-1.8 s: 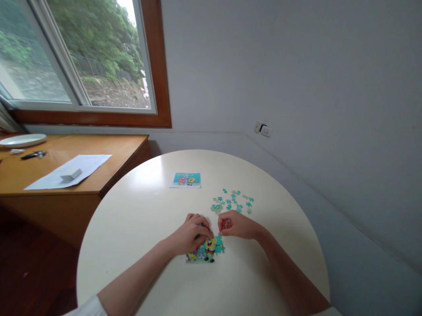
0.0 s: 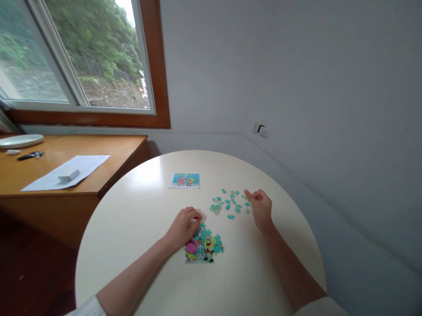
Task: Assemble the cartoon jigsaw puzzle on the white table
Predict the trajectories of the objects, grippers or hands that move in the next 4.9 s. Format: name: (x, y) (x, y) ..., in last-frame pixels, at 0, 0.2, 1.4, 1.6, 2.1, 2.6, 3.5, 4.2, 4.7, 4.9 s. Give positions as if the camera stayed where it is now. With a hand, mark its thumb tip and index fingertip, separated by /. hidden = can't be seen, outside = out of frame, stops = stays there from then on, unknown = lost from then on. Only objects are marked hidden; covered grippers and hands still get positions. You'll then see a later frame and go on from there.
teal jigsaw piece: (224, 190) (224, 190) (224, 190) (224, 190) (224, 190) (223, 194) (225, 202) stops
right hand: (246, 190)/(254, 200) (247, 190)/(256, 201) (257, 186)/(256, 202) (253, 187)/(253, 203) (222, 202)/(220, 197) (224, 199)/(221, 198) (224, 202)/(223, 206) (228, 205)/(228, 203) (228, 205)/(224, 201) (228, 205)/(224, 204)

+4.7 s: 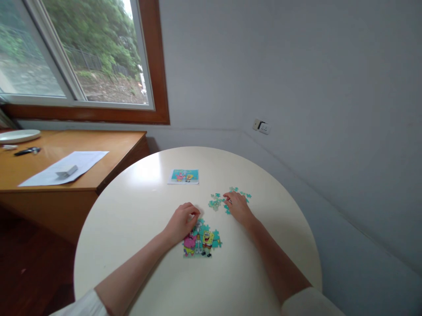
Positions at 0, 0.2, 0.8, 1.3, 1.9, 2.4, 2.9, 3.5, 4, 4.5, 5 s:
teal jigsaw piece: (225, 198) (225, 199) (222, 198) (205, 211) (203, 214) (202, 214) (201, 213) (192, 208) (189, 218) (187, 228) (183, 236)
left hand: (195, 216)/(200, 218) (195, 215)/(200, 218) (194, 215)/(199, 216) (200, 216)/(204, 208) (200, 216)/(202, 214) (200, 215)/(203, 212) (197, 214)/(204, 211) (192, 205)/(194, 205) (192, 215)/(189, 216) (187, 234)/(186, 233) (184, 243)/(182, 238)
right hand: (227, 201)/(223, 197) (226, 201)/(223, 201) (224, 201)/(220, 199) (206, 213)/(208, 209) (205, 212)/(206, 212) (205, 216)/(203, 212) (206, 214)/(204, 210) (208, 210)/(207, 208) stops

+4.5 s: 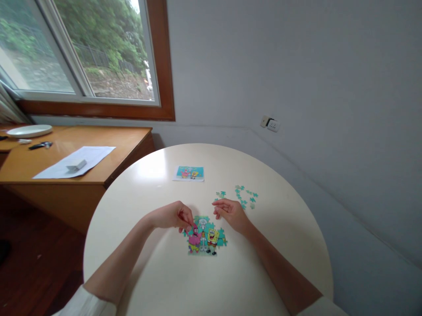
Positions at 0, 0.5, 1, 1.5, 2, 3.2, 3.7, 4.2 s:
teal jigsaw piece: (192, 226) (188, 233) stops
left hand: (192, 231)/(191, 230) (189, 240)/(187, 235) (189, 242)/(187, 237) (186, 240)/(186, 238) (186, 241)/(186, 238) (182, 239)/(184, 235) (186, 240)/(181, 232) (186, 239)/(179, 227)
right hand: (213, 209)/(213, 206) (214, 209)/(213, 206) (214, 209)/(213, 207) (214, 209)/(213, 207) (214, 209)/(212, 207) (214, 209)/(212, 208) (215, 208)/(214, 206) (220, 201)/(225, 203)

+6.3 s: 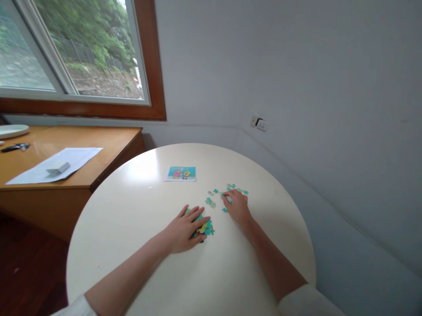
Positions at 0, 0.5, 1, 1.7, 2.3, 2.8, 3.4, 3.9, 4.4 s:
pale green jigsaw piece: hidden hidden hidden (220, 204) (213, 202) stops
right hand: (225, 197)/(223, 196) (229, 192)/(225, 193) (226, 197)/(221, 194) (214, 204)/(215, 202) (213, 201)/(211, 204) stops

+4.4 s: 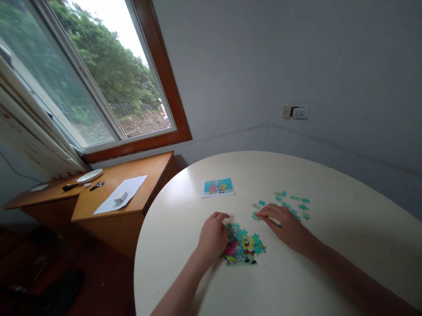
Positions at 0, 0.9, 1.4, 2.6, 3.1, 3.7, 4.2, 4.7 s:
pale green jigsaw piece: (260, 218) (247, 228) (248, 231) (222, 213) stops
left hand: (221, 227)/(231, 217) (240, 234)/(244, 222) (245, 237)/(249, 229) (219, 215)/(221, 213) stops
right hand: (264, 216)/(258, 218) (248, 231)/(251, 226) (249, 233)/(250, 227) (259, 222)/(266, 229) (258, 221)/(262, 226) (258, 219)/(265, 223) (260, 218)/(266, 221) (259, 218)/(261, 220)

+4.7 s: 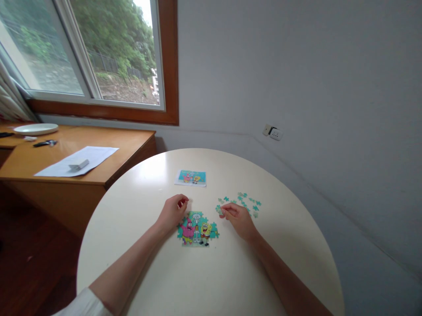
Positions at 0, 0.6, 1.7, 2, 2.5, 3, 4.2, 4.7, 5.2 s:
pale green jigsaw piece: (190, 201) (191, 201) (209, 224) (210, 224) (210, 225) (202, 220) (179, 236) (178, 239) (178, 241)
left hand: (186, 202)/(189, 203) (187, 203)/(191, 203) (205, 227)/(208, 225) (205, 224)/(209, 223) (205, 224)/(208, 224) (199, 221)/(201, 223) (177, 243)/(180, 243) (174, 243)/(177, 244) (173, 245)/(177, 245)
right hand: (220, 209)/(221, 211) (219, 211)/(221, 208) (211, 221)/(213, 216) (211, 220)/(213, 215) (211, 222)/(213, 216) (210, 221)/(211, 214) (210, 223)/(210, 216) (209, 225)/(208, 219) (209, 225)/(209, 220)

